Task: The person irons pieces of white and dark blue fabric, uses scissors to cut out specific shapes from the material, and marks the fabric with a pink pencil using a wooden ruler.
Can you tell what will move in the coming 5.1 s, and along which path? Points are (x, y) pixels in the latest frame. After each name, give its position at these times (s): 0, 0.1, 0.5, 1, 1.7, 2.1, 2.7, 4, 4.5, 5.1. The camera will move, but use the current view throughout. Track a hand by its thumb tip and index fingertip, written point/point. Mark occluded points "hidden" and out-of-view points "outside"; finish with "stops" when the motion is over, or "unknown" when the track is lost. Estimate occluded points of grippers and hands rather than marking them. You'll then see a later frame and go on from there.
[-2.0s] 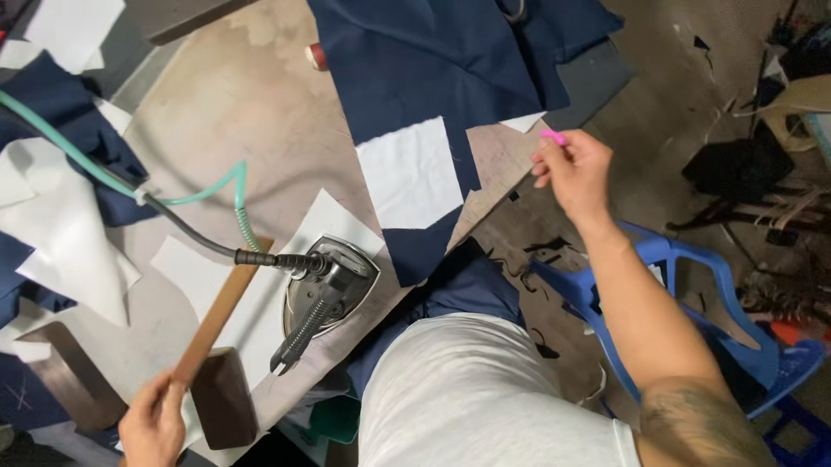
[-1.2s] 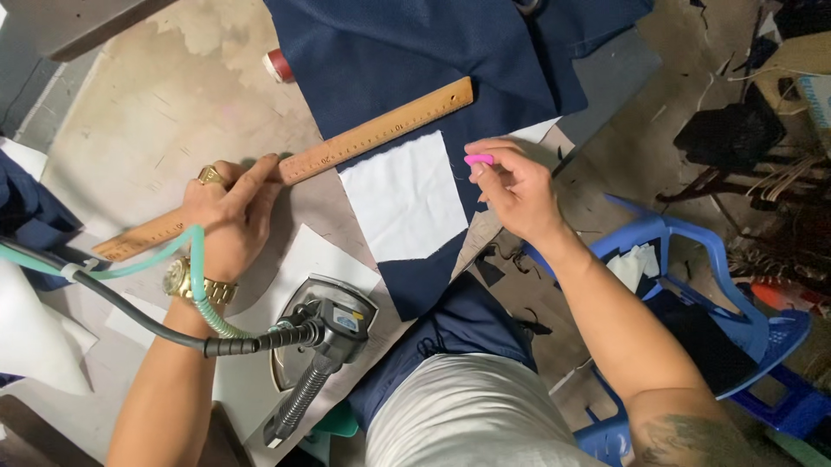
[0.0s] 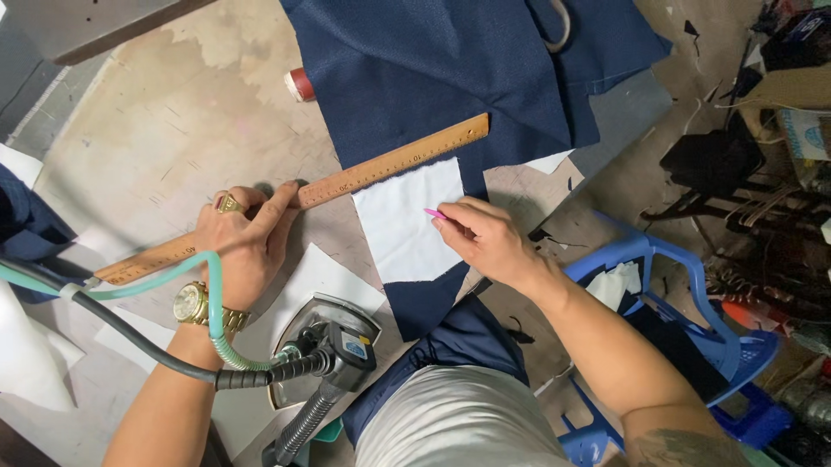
wooden ruler: (296, 198) (296, 198) (294, 199) (289, 199) (288, 197) (286, 199) (291, 199) (100, 320) (100, 320) hidden
pink tailor's chalk: (435, 214) (433, 212) (419, 205) (377, 214) (347, 204) (348, 200) (470, 153) outside outside hidden
large metal scissors: (561, 26) (561, 26) (561, 26) (561, 26) (561, 26) (561, 26) (561, 26) outside outside outside
left hand: (293, 208)/(296, 186) (291, 209)/(296, 185) (291, 210)/(295, 182) (289, 211)/(293, 186) (289, 208)/(294, 184) (289, 208)/(294, 183) (291, 206)/(297, 182) outside outside (387, 434)/(380, 435)
right hand: (434, 217)/(430, 212) (434, 217)/(431, 212) (424, 210)/(419, 204) (383, 217)/(378, 210) (360, 204)/(352, 197) (366, 196)/(364, 195) (491, 151)/(492, 156) (541, 27)/(528, 12) (560, 51)/(531, 9) (734, 0)/outside

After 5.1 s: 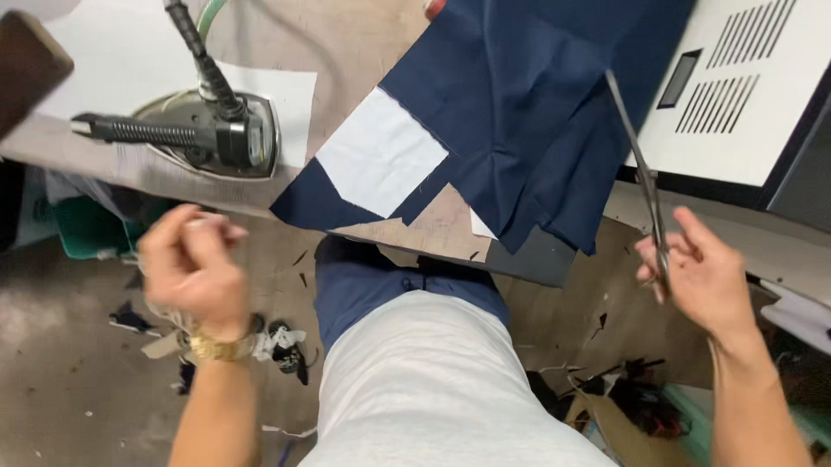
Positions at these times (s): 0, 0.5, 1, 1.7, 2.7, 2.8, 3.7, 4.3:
large metal scissors: (647, 182) (466, 257) (433, 238) (425, 232) (376, 240) (372, 239) (362, 234) (351, 256)
small dark blue fabric scrap: (309, 204) (309, 204) (309, 204) (309, 204) (309, 204) (309, 204) (303, 180) (269, 213)
left hand: (191, 209)/(186, 202) (331, 226)/(322, 218) (329, 215)/(305, 201) (328, 216)/(307, 201) (329, 216)/(327, 207) (330, 219)/(327, 209) (321, 205)/(319, 203) (251, 224)/(254, 227)
right hand: (643, 253)/(661, 206) (496, 292)/(511, 304) (465, 284)/(467, 272) (453, 283)/(459, 264) (381, 300)/(390, 285) (373, 298)/(383, 281) (364, 285)/(374, 279) (357, 319)/(374, 320)

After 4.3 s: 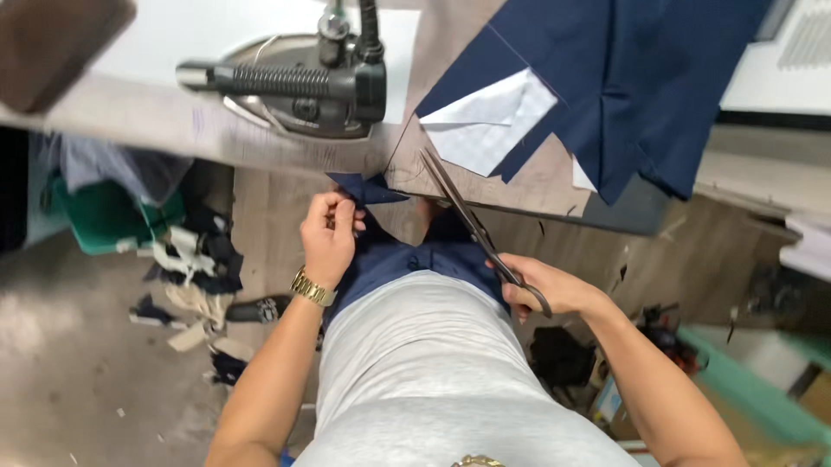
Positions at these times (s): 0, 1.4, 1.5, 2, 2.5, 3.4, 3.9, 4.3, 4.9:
large metal scissors: (475, 227) (504, 237) (502, 241) (466, 264) (443, 228) (452, 213) (473, 191) (494, 165) (501, 173)
white pentagonal fabric piece: (491, 123) (517, 108) (515, 111) (505, 87) stops
left hand: (346, 203)/(348, 206) (452, 124)/(470, 116) (440, 112)/(465, 99) (453, 152)/(476, 150) (452, 154)/(477, 148) (455, 154)/(480, 145) stops
right hand: (500, 290)/(498, 291) (495, 286)/(493, 290) (494, 285)/(491, 289) (448, 309)/(431, 309) (407, 261)/(406, 259) (410, 243)/(409, 246) (427, 219)/(423, 227) (448, 190)/(440, 202) (472, 212)/(451, 217)

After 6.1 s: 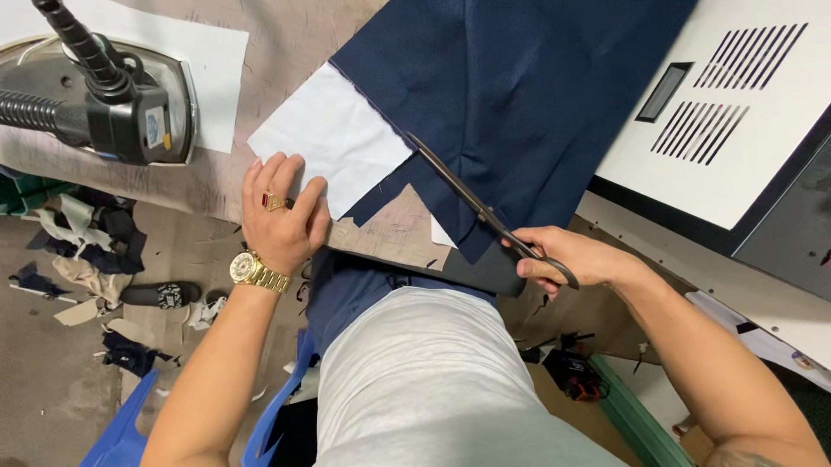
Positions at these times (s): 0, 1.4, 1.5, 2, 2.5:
large metal scissors: (484, 213) (455, 191) (456, 190) (435, 168) (426, 159)
right hand: (509, 269)/(501, 261) (473, 256)/(475, 238) (472, 256)/(476, 239) (456, 237)/(460, 216) (445, 226)/(451, 207)

